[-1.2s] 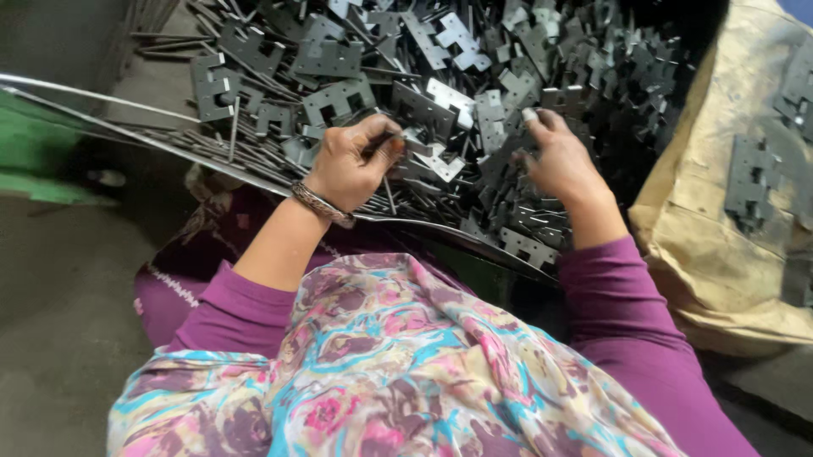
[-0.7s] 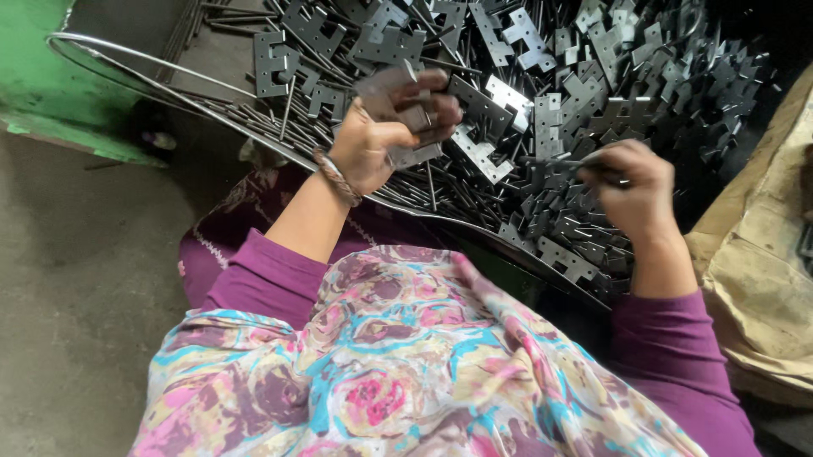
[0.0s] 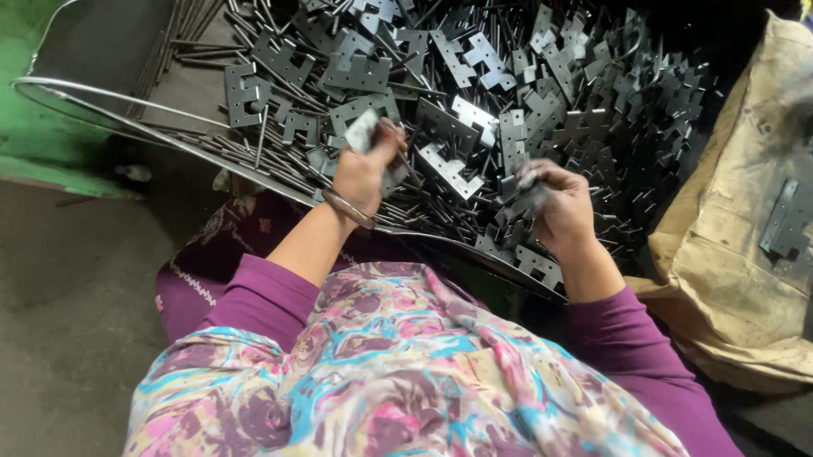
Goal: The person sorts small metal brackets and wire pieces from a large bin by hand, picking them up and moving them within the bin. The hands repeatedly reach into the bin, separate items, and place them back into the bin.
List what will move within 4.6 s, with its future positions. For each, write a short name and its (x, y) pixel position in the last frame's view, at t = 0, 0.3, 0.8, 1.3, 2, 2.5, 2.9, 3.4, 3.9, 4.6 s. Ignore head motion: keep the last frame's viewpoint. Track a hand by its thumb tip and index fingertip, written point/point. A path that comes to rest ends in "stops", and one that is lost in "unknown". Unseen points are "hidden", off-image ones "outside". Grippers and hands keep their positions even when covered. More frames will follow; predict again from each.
steel hinge leaf with pin: (375, 142) (430, 192) (510, 153) outside (786, 228) (776, 213) stops
notched steel hinge leaf: (525, 197) (460, 167) (512, 158) outside (785, 228) (779, 211) stops
steel hinge leaf with pin: hidden (382, 158) (382, 158) (382, 158) (426, 199) (331, 93) (387, 142) (391, 150) (395, 171) (420, 181)
notched steel hinge leaf: hidden hidden hidden hidden hidden hidden (535, 181) (608, 139) (556, 121) (415, 185)
left hand: (399, 142)/(403, 136) (413, 154)/(454, 157) (381, 167)/(360, 121) (364, 192)/(357, 145) (416, 188)/(417, 174) (338, 147)/(333, 76) (384, 143)/(400, 132) (404, 155)/(394, 147) (399, 148)/(420, 140) (422, 157)/(459, 162)
right hand: (525, 194)/(524, 174) (491, 199)/(464, 181) (529, 180)/(522, 148) (783, 200)/outside (766, 209)/(796, 182) (633, 191)/(659, 162) (550, 201)/(538, 168) (636, 139)/(637, 139) (583, 125)/(591, 105) (457, 211)/(444, 165)

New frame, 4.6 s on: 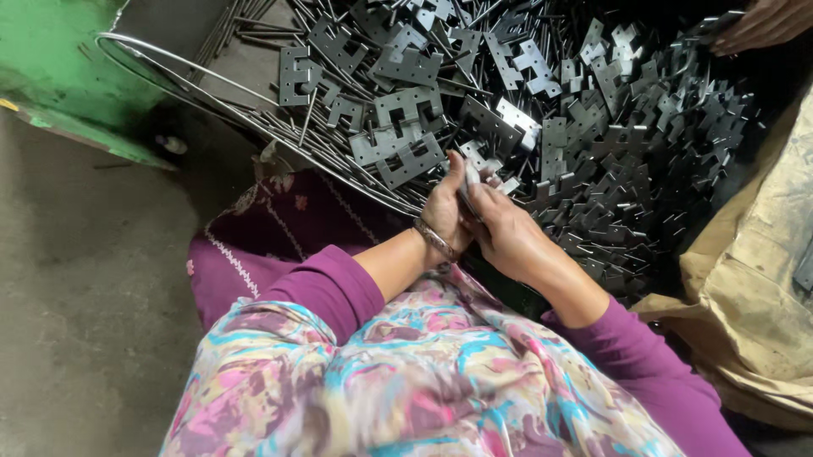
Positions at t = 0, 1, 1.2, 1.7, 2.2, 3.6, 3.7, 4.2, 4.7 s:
steel hinge leaf with pin: (471, 182) outside outside outside outside outside outside hidden hidden
notched steel hinge leaf: (474, 184) outside outside outside outside outside outside hidden hidden
steel hinge leaf with pin: (412, 160) (448, 160) (445, 127) (418, 143) (427, 150) (425, 168) (426, 168) (372, 140) (471, 170)
notched steel hinge leaf: hidden hidden hidden hidden hidden (551, 145) (564, 142) (604, 156) (475, 174)
left hand: (457, 160)/(493, 170) (443, 165)/(450, 161) (399, 112)/(406, 111) (426, 155)/(411, 140) (424, 158)/(421, 142) (406, 177)/(421, 162) (404, 178)/(419, 164) (386, 124)/(396, 112) (461, 154)/(484, 155)
right hand: (487, 218)/(480, 170) outside (699, 190)/(730, 167) (594, 200)/(604, 169) (574, 203)/(575, 166) (540, 160)/(541, 121) (555, 157)/(566, 115) (617, 139)/(611, 131) (486, 209)/(481, 161)

